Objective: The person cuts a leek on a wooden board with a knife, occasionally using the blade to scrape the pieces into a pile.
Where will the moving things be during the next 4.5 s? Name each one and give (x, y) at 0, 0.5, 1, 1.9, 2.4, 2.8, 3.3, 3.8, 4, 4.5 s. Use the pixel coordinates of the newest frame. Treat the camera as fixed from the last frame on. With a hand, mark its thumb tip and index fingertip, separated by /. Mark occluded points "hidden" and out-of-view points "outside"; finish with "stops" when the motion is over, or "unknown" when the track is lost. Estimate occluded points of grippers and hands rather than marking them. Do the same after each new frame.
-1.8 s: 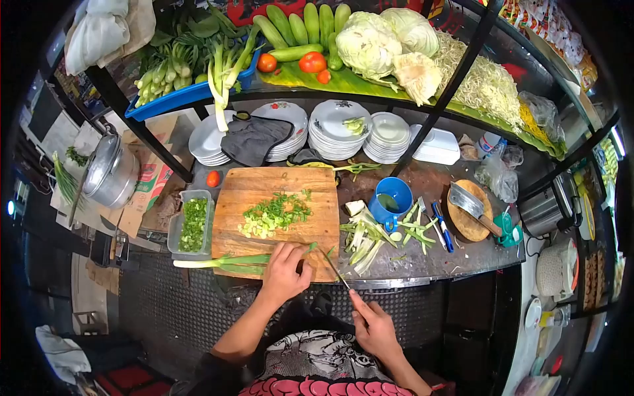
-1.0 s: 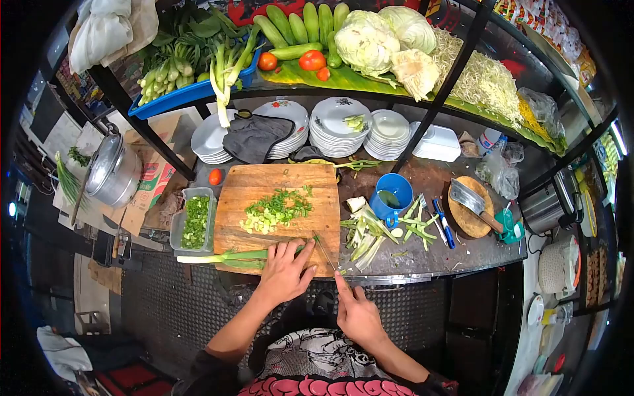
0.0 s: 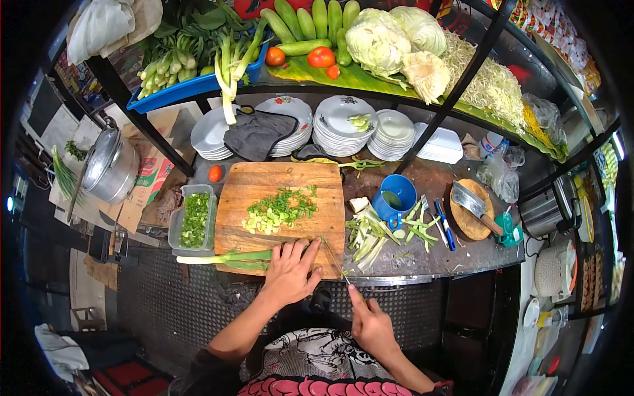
small kitchen knife: (341, 271) (336, 262) (341, 269) (336, 267) (340, 273) (336, 267) (335, 268) (338, 273) (332, 265) (329, 264)
right hand: (356, 313)/(352, 285) (347, 301)/(343, 271) (353, 311)/(350, 282) (346, 306)/(342, 276) (353, 315)/(350, 288) (348, 306)/(343, 278) (346, 306)/(341, 277) (349, 314)/(346, 286) (342, 305)/(339, 277) (339, 302)/(335, 273)

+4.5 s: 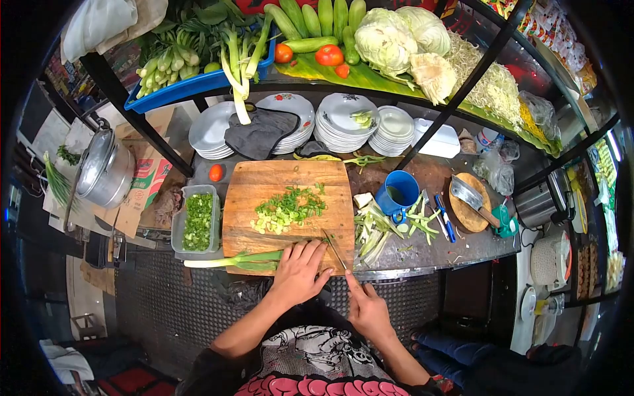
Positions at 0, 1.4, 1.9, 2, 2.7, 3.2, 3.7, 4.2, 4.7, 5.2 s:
small kitchen knife: (342, 261) (342, 264) (355, 278) (350, 273) (353, 277) (342, 271) (336, 270) (335, 271) (338, 293) (332, 276)
left hand: (329, 270)/(323, 243) (330, 271)/(322, 246) (329, 271)/(322, 246) (329, 271)/(323, 248) (327, 273)/(321, 247) (327, 274)/(319, 247) (312, 278)/(321, 248) (301, 275)/(319, 247) stops
right hand: (353, 298)/(348, 270) (356, 301)/(350, 273) (368, 317)/(364, 292) (364, 312)/(360, 286) (368, 315)/(363, 290) (354, 308)/(349, 279) (341, 312)/(343, 280) (336, 312)/(340, 281) (339, 331)/(343, 305) (332, 316)/(336, 286)

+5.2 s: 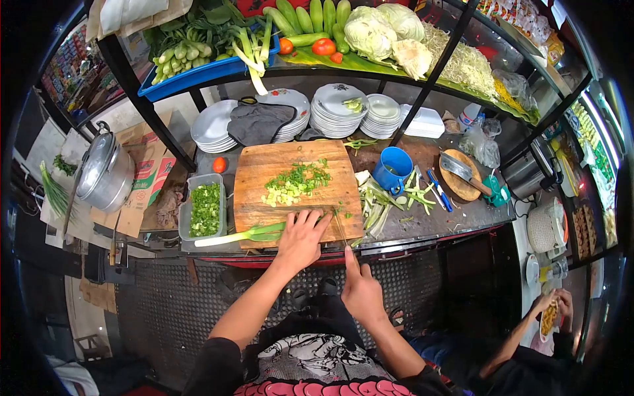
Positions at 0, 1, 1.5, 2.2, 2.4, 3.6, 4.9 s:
small kitchen knife: (345, 239) (349, 246) (340, 237) (346, 252) (350, 252) (340, 243) (337, 241)
right hand: (349, 281)/(350, 247) (351, 284)/(357, 253) (344, 278)/(346, 245) (351, 293)/(354, 261) (351, 292)/(356, 260) (345, 284)/(346, 251) (341, 280)/(343, 249)

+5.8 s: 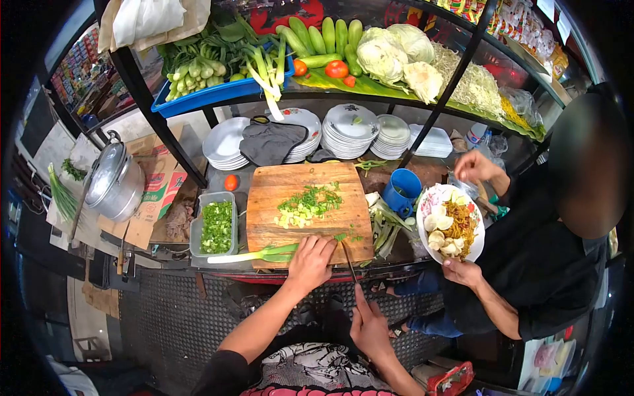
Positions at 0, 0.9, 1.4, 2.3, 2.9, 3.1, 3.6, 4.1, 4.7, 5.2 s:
small kitchen knife: (353, 272) (347, 262) (352, 278) (351, 273) (346, 268) (354, 281) (341, 262) (339, 257) (343, 262) (343, 264)
right hand: (355, 314)/(360, 284) (350, 300)/(352, 271) (354, 318)/(358, 287) (354, 312)/(357, 284) (350, 309)/(351, 277) (358, 320)/(361, 293) (345, 300)/(347, 270) (345, 297)/(346, 268) (349, 302)/(349, 271) (349, 304)/(350, 273)

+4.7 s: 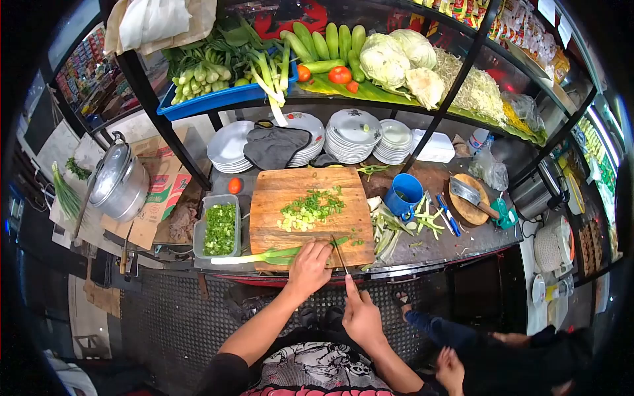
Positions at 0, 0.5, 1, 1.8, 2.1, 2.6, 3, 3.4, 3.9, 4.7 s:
small kitchen knife: (344, 265) (344, 268) (354, 284) (341, 260) (343, 268) (344, 266) (341, 263) (341, 273) (342, 262) (347, 279)
right hand: (349, 304)/(350, 274) (350, 307)/(350, 276) (360, 320)/(360, 293) (346, 299)/(347, 268) (349, 304)/(349, 276) (349, 303)/(350, 275) (345, 302)/(346, 272) (346, 313)/(346, 283) (347, 300)/(349, 271) (353, 316)/(352, 288)

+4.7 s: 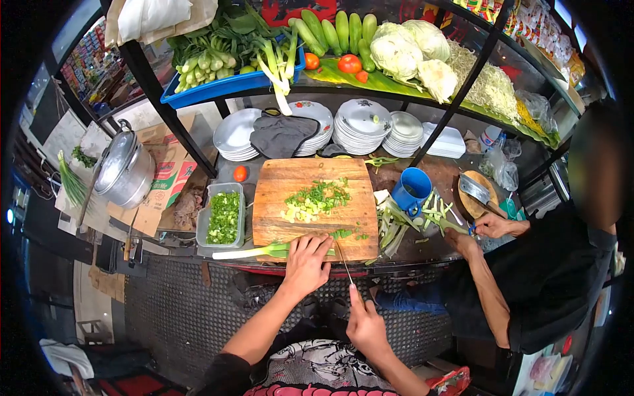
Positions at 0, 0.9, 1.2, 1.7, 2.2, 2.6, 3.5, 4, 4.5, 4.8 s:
small kitchen knife: (349, 274) (340, 252) (352, 276) (341, 255) (342, 260) (348, 274) (350, 276) (344, 268) (339, 257) (350, 279)
right hand: (353, 312)/(354, 283) (344, 292)/(346, 261) (356, 316)/(357, 288) (348, 297)/(347, 268) (347, 300)/(348, 270) (353, 311)/(354, 283) (353, 313)/(354, 285) (350, 307)/(349, 276) (344, 295)/(344, 265) (355, 317)/(355, 288)

